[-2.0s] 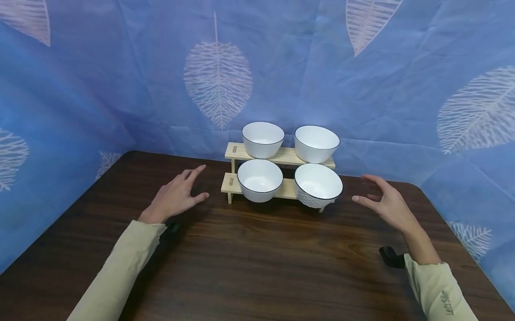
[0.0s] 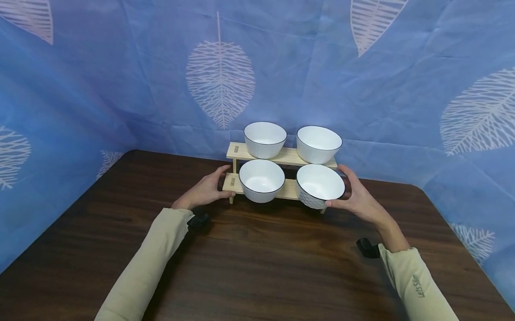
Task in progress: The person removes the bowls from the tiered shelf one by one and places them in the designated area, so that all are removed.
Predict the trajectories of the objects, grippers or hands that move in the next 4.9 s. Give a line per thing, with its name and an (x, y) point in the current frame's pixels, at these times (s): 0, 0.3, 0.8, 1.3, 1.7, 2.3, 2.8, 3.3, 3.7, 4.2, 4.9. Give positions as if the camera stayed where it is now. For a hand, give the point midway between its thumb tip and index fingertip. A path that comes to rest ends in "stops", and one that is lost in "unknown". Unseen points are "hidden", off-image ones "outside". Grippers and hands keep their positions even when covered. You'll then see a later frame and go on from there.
white patterned bowl with dark rim: (320, 186) (320, 186) (320, 186) (320, 186) (319, 186) (319, 190) (317, 196) (312, 202) (308, 206) (300, 211) (288, 219)
right hand: (338, 182) (337, 182) (325, 184) (328, 183) (329, 184) (332, 188) (330, 194) (326, 200) (321, 204) (313, 209) (302, 216)

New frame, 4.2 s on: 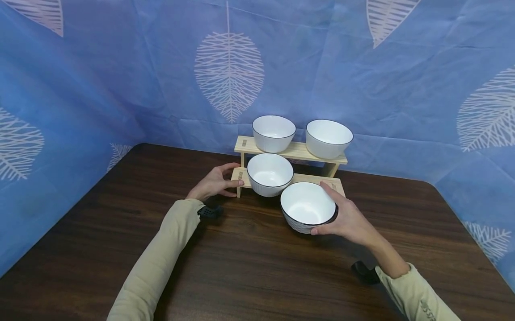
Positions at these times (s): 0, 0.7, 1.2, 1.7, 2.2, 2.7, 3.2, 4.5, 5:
white patterned bowl with dark rim: (308, 207) (296, 215) (283, 220) (272, 225) (260, 227) (249, 224) (242, 221) stops
right hand: (322, 205) (311, 212) (298, 216) (287, 221) (275, 222) (265, 221) (260, 217) (295, 196) (298, 181)

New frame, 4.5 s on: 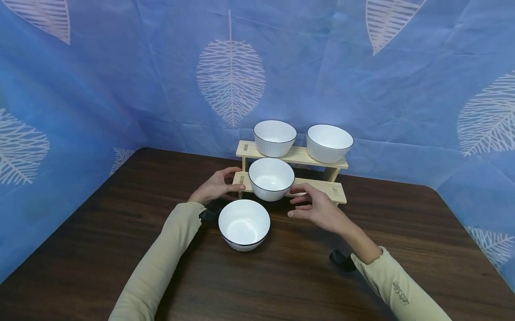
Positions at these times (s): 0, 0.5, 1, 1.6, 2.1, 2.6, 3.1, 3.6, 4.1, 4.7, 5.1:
white bowl with dark rim: (271, 179) (271, 179) (271, 179) (271, 179) (269, 179) (269, 180) (277, 178) (284, 184) (290, 191) (296, 197) (296, 202)
right hand: (296, 200) (300, 185) (293, 180) (285, 176) (278, 177) (282, 177) (290, 176) (299, 182) (304, 188) (310, 194) (310, 200)

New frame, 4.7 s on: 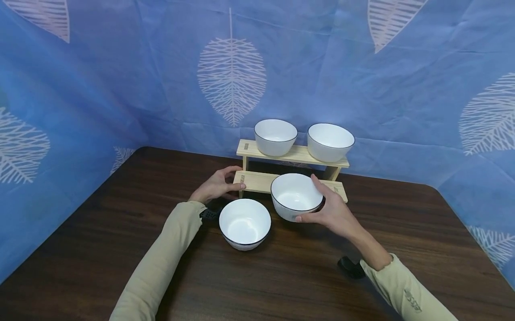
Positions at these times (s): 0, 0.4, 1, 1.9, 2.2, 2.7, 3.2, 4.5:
white bowl with dark rim: (297, 196) (298, 201) (300, 212) (298, 225) (302, 228) (299, 232) stops
right hand: (311, 194) (311, 200) (314, 209) (313, 221) (315, 225) (314, 226) (325, 195) (354, 158)

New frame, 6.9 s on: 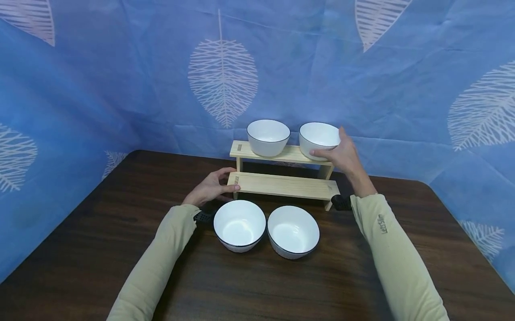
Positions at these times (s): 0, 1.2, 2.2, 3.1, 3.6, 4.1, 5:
white ribbed bowl with dark rim: (320, 142) (335, 147) (346, 162) (351, 180) (349, 193) (347, 204) (345, 225)
right hand: (335, 138) (350, 144) (360, 159) (364, 178) (362, 191) (360, 200) (359, 220)

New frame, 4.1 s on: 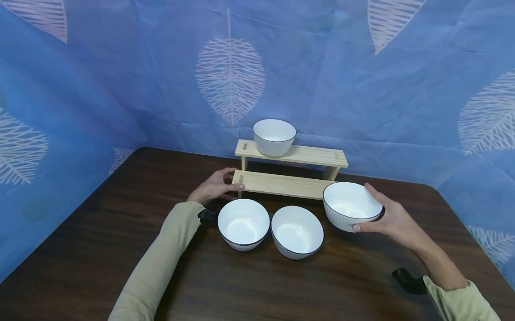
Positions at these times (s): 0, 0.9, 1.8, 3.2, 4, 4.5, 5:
white ribbed bowl with dark rim: (352, 206) (351, 226) (354, 237) stops
right hand: (366, 202) (364, 222) (367, 234) (347, 180) (327, 153) (315, 142) (303, 135)

